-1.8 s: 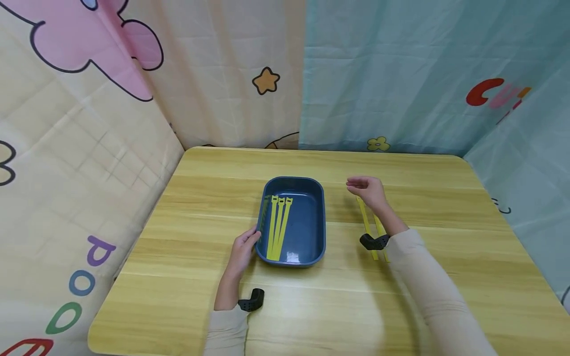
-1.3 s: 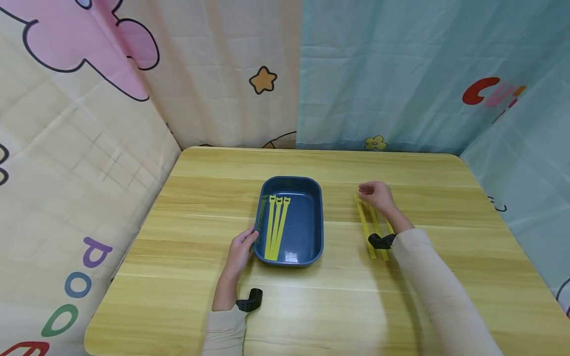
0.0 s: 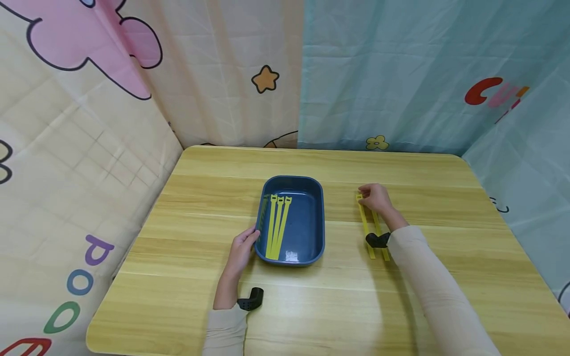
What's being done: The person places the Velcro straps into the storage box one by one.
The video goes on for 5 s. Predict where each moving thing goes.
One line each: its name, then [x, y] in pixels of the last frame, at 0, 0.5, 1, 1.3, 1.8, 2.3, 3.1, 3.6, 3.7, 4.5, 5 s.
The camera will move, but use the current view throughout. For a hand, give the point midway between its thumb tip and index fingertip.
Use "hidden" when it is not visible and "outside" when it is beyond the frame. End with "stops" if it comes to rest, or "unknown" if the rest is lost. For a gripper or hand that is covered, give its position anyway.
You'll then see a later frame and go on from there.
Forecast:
yellow Velcro strap: [365, 225] [366, 225] [365, 226] [364, 226] [364, 225] [363, 224] [366, 223] hidden hidden hidden [334, 203]
right hand: [358, 195] [358, 197] [357, 196] [357, 196] [360, 193] [359, 189] [360, 184] [368, 184] [369, 184] [362, 175] [337, 171]

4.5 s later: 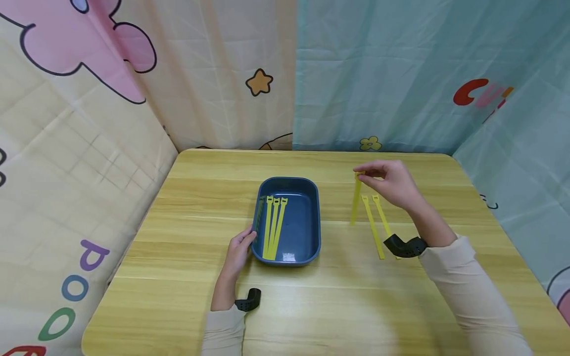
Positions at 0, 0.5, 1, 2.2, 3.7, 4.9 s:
yellow Velcro strap: [355, 199] [325, 197] [298, 221] [287, 228] stops
right hand: [355, 175] [331, 172] [303, 197] [287, 197] [286, 200] [296, 190]

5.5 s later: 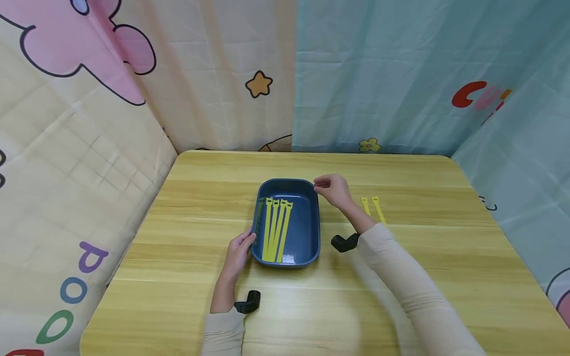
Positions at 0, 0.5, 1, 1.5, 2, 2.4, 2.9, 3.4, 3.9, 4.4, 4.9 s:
yellow Velcro strap: [367, 209] [367, 209] [367, 209] [367, 209] [375, 225] [374, 224] [374, 223] [373, 224] [374, 222] [377, 219] [380, 217]
right hand: [313, 185] [333, 188] [357, 192] [362, 197] [363, 198] [363, 199] [362, 197] [361, 198] [364, 196] [367, 190] [365, 187]

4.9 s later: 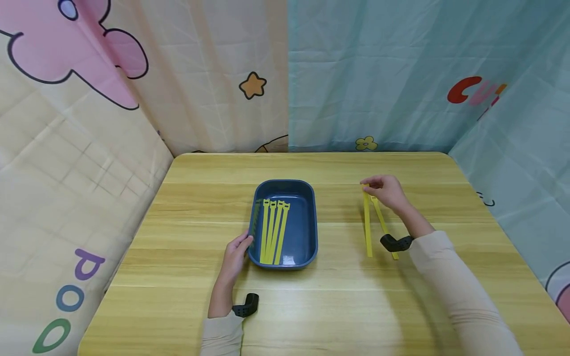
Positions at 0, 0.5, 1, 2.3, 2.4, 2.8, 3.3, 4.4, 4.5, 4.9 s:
yellow Velcro strap: [368, 222] [367, 220] [361, 206] [296, 224] [295, 228] [291, 235] [291, 234] stops
right hand: [362, 186] [361, 185] [358, 179] [302, 197] [299, 201] [293, 210] [291, 205] [289, 197] stops

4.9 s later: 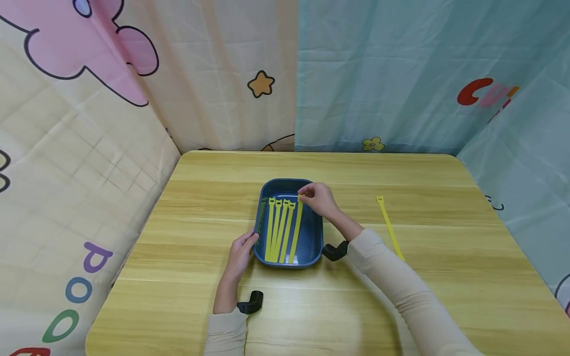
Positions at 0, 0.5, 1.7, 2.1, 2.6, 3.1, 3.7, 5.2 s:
right hand: [297, 195] [300, 191] [340, 188] [362, 189] [382, 187] [380, 193] [378, 197] [383, 191]

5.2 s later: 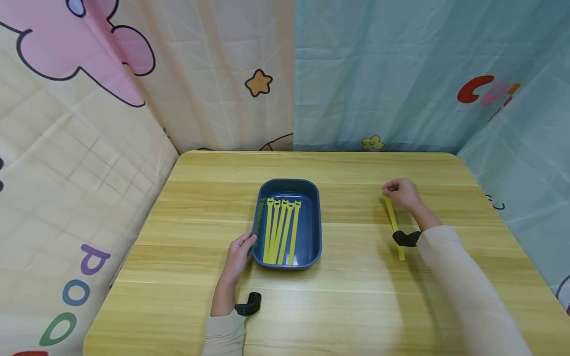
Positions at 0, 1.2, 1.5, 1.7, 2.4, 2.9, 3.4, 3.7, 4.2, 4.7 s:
yellow Velcro strap: [395, 225] [409, 240] hidden hidden [362, 227] [329, 219] [305, 243] [300, 246] [293, 243] [293, 244]
right hand: [382, 191] [389, 186] [388, 183] [385, 178] [370, 166] [341, 172] [317, 197] [315, 204] [309, 199] [305, 200]

